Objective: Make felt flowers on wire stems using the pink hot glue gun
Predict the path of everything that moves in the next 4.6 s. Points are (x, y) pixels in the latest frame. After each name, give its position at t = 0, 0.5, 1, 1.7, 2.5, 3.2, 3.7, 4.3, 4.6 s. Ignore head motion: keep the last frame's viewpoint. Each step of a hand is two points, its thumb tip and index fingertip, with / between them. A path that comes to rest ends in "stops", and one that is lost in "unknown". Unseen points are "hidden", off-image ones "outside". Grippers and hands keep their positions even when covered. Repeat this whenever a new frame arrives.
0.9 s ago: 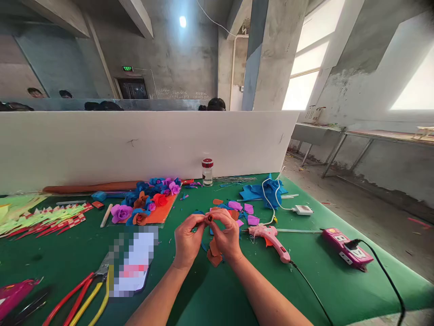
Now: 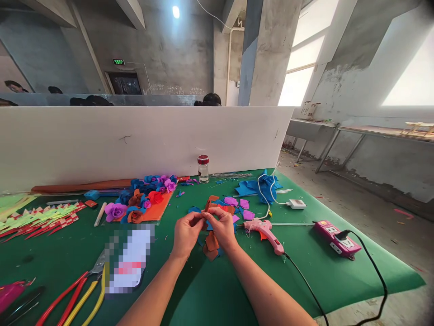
left hand: (207, 218)/(207, 219) (206, 218)/(204, 218) (209, 219)/(205, 220) (207, 217)/(205, 217) (211, 221)/(210, 221) (192, 213)/(196, 211) (194, 214)/(198, 213) stops
right hand: (204, 213)/(203, 214) (202, 215)/(202, 212) (205, 212)/(204, 211) (204, 212)/(202, 211) (205, 218)/(207, 219) (214, 206)/(211, 205) (210, 210)/(206, 207) (213, 209)/(211, 212) (214, 209)/(212, 213)

